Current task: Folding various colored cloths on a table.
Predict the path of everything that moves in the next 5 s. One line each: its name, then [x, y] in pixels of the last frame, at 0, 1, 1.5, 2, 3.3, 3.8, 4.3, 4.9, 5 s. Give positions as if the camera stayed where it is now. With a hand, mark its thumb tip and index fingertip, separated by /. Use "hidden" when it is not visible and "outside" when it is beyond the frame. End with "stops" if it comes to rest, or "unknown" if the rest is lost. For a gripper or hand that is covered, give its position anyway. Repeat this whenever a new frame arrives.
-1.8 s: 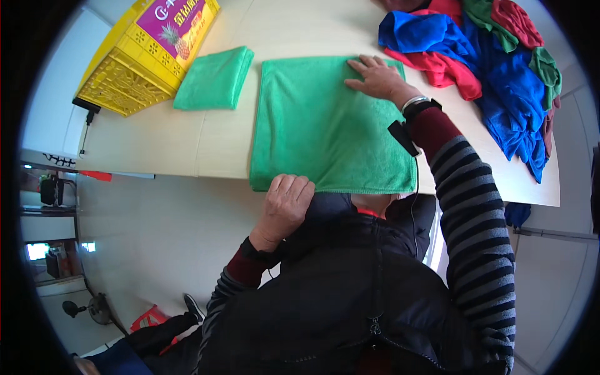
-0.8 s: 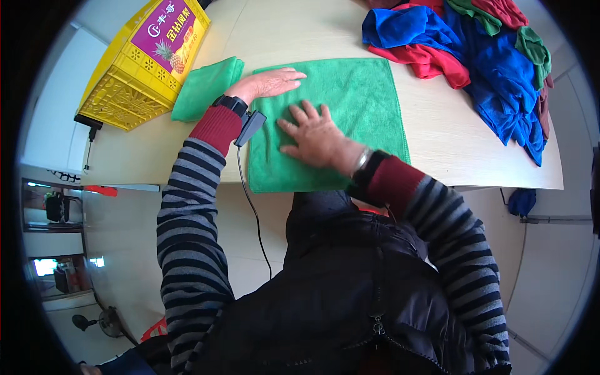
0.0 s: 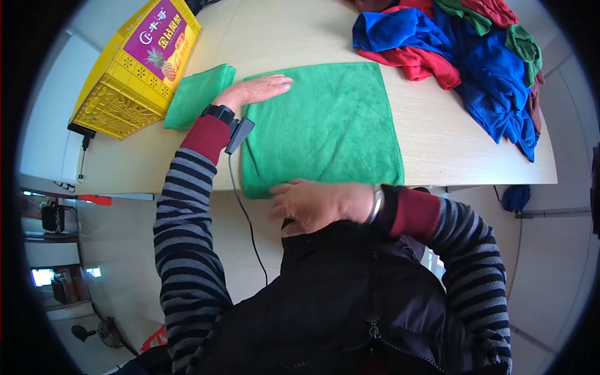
green cloth: [321, 126] [328, 121] [325, 124] [328, 126] [333, 146] [334, 145] [334, 145] [338, 144] [339, 143]
left hand: [284, 91]/[290, 83] [268, 161]/[271, 145] [260, 172]/[259, 156] [267, 156]/[259, 126] unknown
right hand: [286, 219]/[268, 200] [363, 159]/[357, 130] [369, 187]/[360, 159] [380, 148]/[391, 119] [364, 138]/[376, 105] [330, 122]/[337, 92] [373, 116]/[380, 91] [366, 171]/[368, 138] [367, 159]/[369, 127]

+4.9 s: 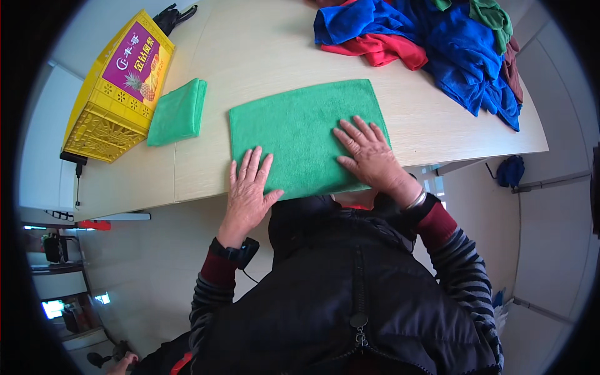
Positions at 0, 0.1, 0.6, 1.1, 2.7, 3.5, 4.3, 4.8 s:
green cloth: [307, 139] [309, 137] [303, 124] [307, 125] [299, 124] [301, 136] stops
left hand: [281, 189]/[268, 156] [279, 179]/[268, 147] [282, 159]/[272, 125] [254, 195]/[259, 170] [235, 115]/[235, 115] [234, 159]/[217, 142] [316, 177]/[312, 144] [279, 160]/[269, 135]
right hand: [338, 161]/[336, 129] [339, 149]/[337, 118] [315, 135]/[315, 104] [377, 155]/[377, 121] [355, 92]/[358, 97] [375, 130]/[383, 124] [317, 161]/[321, 128] [312, 152]/[315, 121]

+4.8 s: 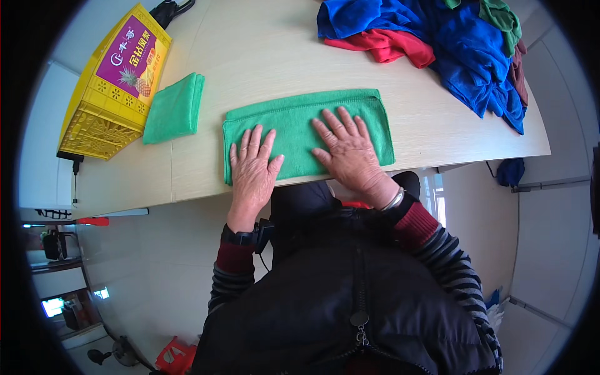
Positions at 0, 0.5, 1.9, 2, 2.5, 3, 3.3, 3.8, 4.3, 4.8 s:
left hand: [280, 158]/[270, 132] [281, 149]/[269, 123] [276, 153]/[262, 127] [277, 154]/[263, 127] [274, 158]/[260, 132] [272, 157]/[259, 133] [270, 157]/[258, 132] [278, 152]/[269, 127] [295, 152]/[287, 125] unknown
right hand: [315, 150]/[318, 118] [321, 142]/[326, 109] [340, 133]/[340, 105] [341, 133]/[342, 105] [343, 134]/[343, 105] [343, 132]/[343, 105] [340, 133]/[342, 105] [342, 129]/[345, 101] [344, 130]/[345, 103] [349, 131]/[347, 104]

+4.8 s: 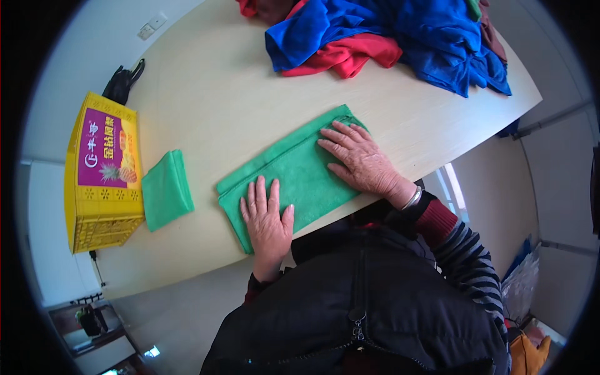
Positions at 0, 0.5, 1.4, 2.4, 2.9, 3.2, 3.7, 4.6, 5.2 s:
green cloth: [295, 176] [287, 181] [301, 184] [303, 180] [289, 186] [291, 182] [289, 183] [313, 165] [315, 170]
right hand: [334, 165]/[323, 138] [343, 161]/[328, 140] [417, 284]/[412, 284] [425, 290]/[425, 292] [326, 168]/[321, 136] [315, 159]/[314, 126] [286, 188]/[281, 157] [326, 244]/[315, 226] [309, 176]/[299, 144]

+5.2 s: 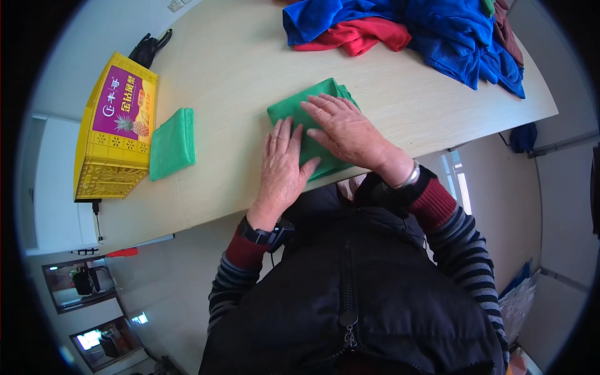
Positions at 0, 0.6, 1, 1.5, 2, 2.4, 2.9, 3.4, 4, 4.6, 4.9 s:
left hand: [314, 152]/[298, 127] [298, 181]/[288, 153] [293, 167]/[290, 146] [279, 168]/[278, 139] [304, 144]/[291, 115] [314, 156]/[299, 122] [315, 183]/[304, 148] [314, 166]/[306, 137] [310, 158]/[293, 133] [322, 138]/[308, 109] [315, 128]/[306, 104]

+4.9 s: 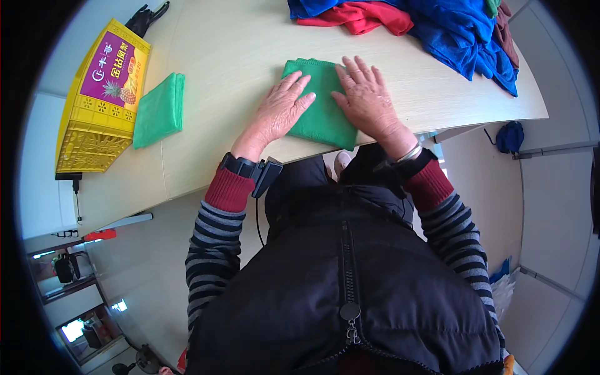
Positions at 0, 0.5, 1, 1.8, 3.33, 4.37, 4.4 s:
green cloth: [321, 101] [321, 100] [323, 103] [324, 102] [305, 111] stops
left hand: [313, 97]/[305, 74] [319, 88]/[313, 63] [307, 106]/[301, 79] [315, 112]/[307, 84] [309, 119]/[290, 93] [316, 126]/[295, 95] [316, 126]/[295, 95]
right hand: [331, 94]/[337, 65] [325, 96]/[332, 67] [308, 106]/[320, 76] [329, 101]/[342, 71] [299, 119]/[299, 87] [304, 106]/[312, 73] [304, 105]/[312, 74]

